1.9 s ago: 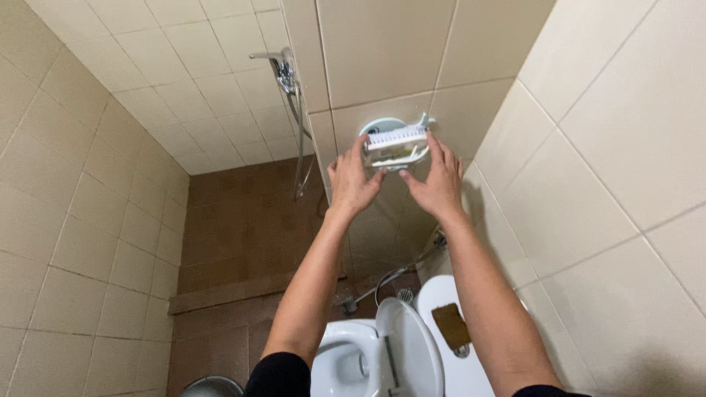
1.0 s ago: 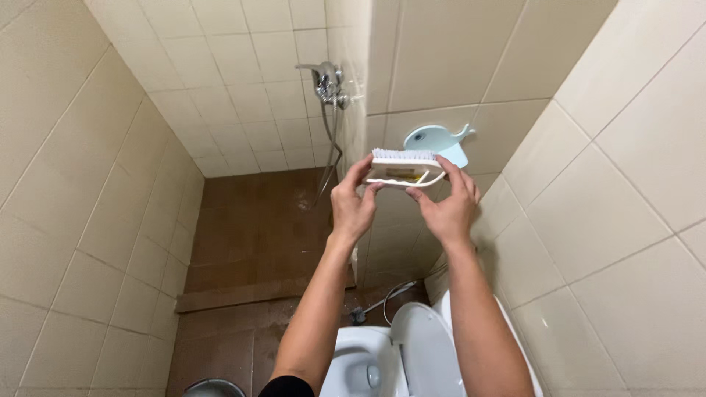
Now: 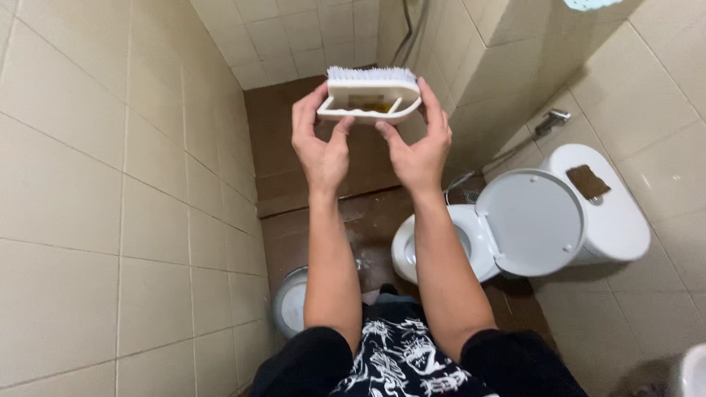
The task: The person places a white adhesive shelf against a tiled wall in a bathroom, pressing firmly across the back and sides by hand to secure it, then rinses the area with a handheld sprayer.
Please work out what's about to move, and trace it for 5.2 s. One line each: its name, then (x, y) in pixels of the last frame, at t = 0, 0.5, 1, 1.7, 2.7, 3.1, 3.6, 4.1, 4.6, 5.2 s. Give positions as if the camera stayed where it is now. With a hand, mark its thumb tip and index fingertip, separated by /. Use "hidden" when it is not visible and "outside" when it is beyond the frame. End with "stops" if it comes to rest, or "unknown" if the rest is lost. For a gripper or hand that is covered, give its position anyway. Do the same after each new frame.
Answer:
white scrub brush: (371, 96) (341, 70) outside outside outside outside outside outside outside outside
left hand: (350, 121)/(328, 88) (329, 86)/(310, 66) (301, 17)/outside outside outside outside outside outside outside outside
right hand: (378, 125)/(421, 84) (347, 94)/(378, 59) (318, 25)/outside outside outside outside outside outside outside outside

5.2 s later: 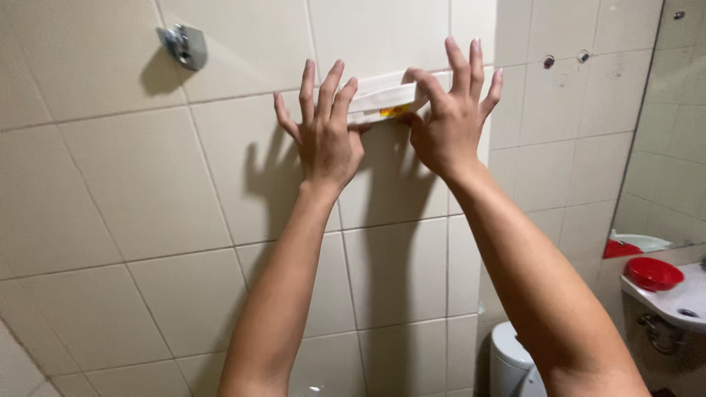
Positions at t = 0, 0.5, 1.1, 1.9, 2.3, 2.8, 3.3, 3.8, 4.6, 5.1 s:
white scrub brush: (383, 97) (438, 89) (416, 91) (285, 123) (290, 127) (384, 120) (446, 118) (453, 107) (319, 107) (224, 137)
left hand: (352, 125)/(353, 85) (393, 110)/(411, 73) (378, 111)/(391, 73) (259, 143)/(256, 108) (270, 149)/(259, 114) (354, 137)/(355, 105) (408, 130)/(424, 101) (417, 123)/(431, 88) (292, 127)/(286, 93) (198, 164)/(189, 129)
right hand: (410, 111)/(410, 80) (459, 110)/(466, 76) (435, 112)/(448, 74) (312, 136)/(310, 108) (322, 142)/(313, 112) (400, 137)/(413, 100) (460, 138)/(474, 103) (463, 129)/(483, 96) (341, 126)/(346, 94) (259, 155)/(249, 121)

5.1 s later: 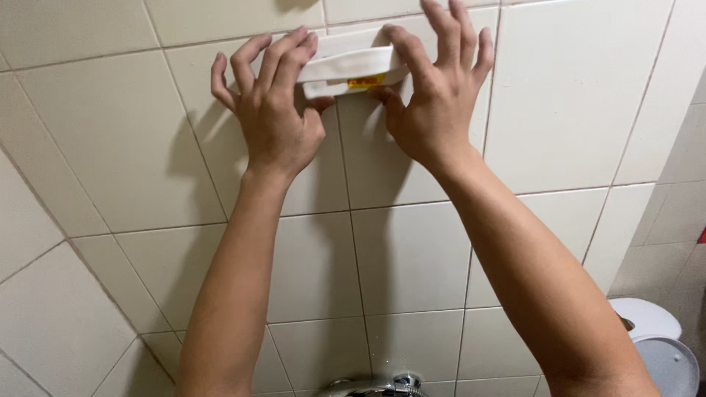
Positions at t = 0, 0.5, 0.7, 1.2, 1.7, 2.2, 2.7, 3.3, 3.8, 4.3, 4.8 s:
white scrub brush: (350, 63) (365, 77) (405, 72) (553, 65) (659, 70) (641, 89) (520, 96) (395, 118) (305, 151) (396, 151) (556, 152)
left hand: (310, 97)/(311, 49) (334, 107)/(331, 60) (373, 104)/(371, 56) (500, 95)/(530, 41) (588, 95)/(645, 47) (572, 98)/(636, 53) (461, 117)/(496, 73) (355, 140)/(360, 101) (294, 169)/(277, 139) (377, 173)/(367, 140) (520, 167)/(540, 136)
right hand: (383, 91)/(391, 40) (400, 103)/(404, 55) (432, 100)/(448, 47) (567, 91)/(610, 38) (651, 104)/outside (635, 127)/(693, 80) (533, 130)/(578, 77) (411, 142)/(438, 96) (339, 164)/(332, 129) (441, 168)/(433, 124) (574, 166)/(607, 131)

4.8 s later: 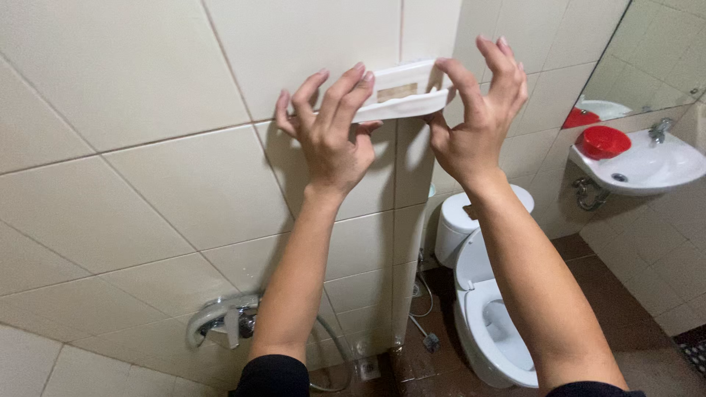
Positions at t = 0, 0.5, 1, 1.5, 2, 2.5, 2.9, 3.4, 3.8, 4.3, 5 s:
white scrub brush: (399, 93) (446, 33) outside outside outside outside outside outside outside outside (241, 25)
left hand: (371, 111)/(373, 79) (397, 54)/(424, 11) outside (205, 5)/outside outside outside outside outside outside (157, 32)/outside (222, 54)/(199, 9)
right hand: (424, 103)/(439, 66) (459, 61)/(492, 18) outside outside outside outside outside outside outside (222, 18)/outside (277, 47)/outside

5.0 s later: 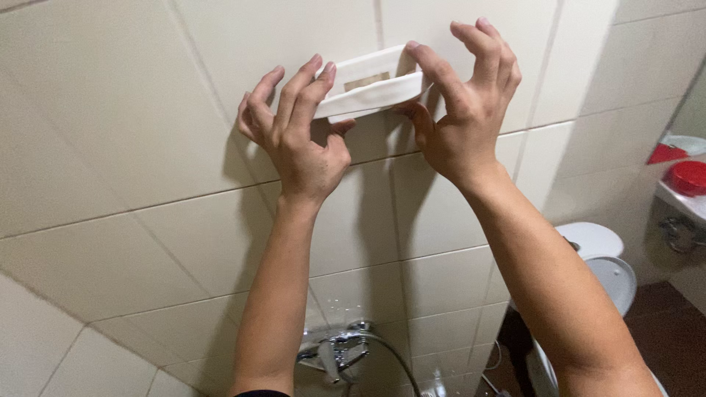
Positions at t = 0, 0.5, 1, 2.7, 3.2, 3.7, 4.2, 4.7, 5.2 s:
white scrub brush: (370, 84) (532, 75) (523, 111) (318, 97) (394, 28) (432, 103) outside (493, 53) (499, 65)
left hand: (339, 111)/(335, 71) (479, 105)/(507, 61) (481, 125)/(509, 96) (295, 134)/(279, 95) (341, 65)/(339, 18) (390, 128)/(402, 93) outside (432, 91)/(459, 36) (433, 103)/(467, 52)
right hand: (398, 103)/(412, 55) (545, 100)/(585, 53) (542, 130)/(564, 98) (353, 113)/(352, 66) (445, 62)/(460, 13) (459, 114)/(478, 75) outside (518, 77)/(549, 22) (525, 86)/(552, 37)

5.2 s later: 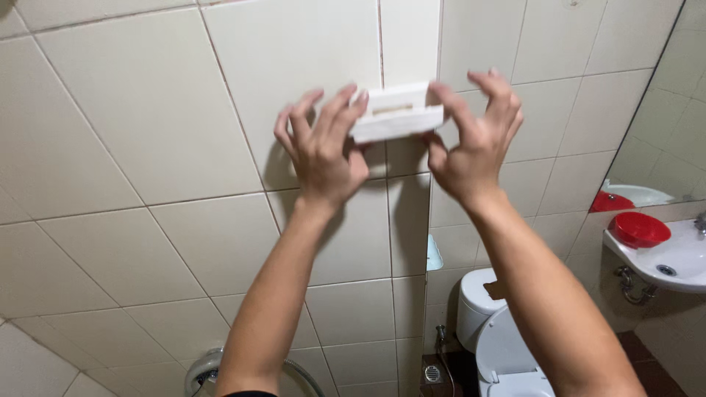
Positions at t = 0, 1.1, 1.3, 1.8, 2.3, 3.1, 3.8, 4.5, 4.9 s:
white scrub brush: (395, 112) (400, 172) (398, 174) (349, 44) (263, 65) (171, 188) (297, 157) (378, 149) (362, 157)
left hand: (342, 143)/(361, 101) (357, 189)/(373, 158) (352, 193)/(369, 162) (301, 82)/(306, 30) (227, 91)/(210, 57) (152, 209)/(130, 179) (263, 183)/(256, 144) (336, 172)/(344, 134) (318, 181)/(324, 146)
right hand: (426, 132)/(434, 91) (432, 186)/(437, 148) (426, 183)/(432, 151) (389, 68)/(391, 19) unknown

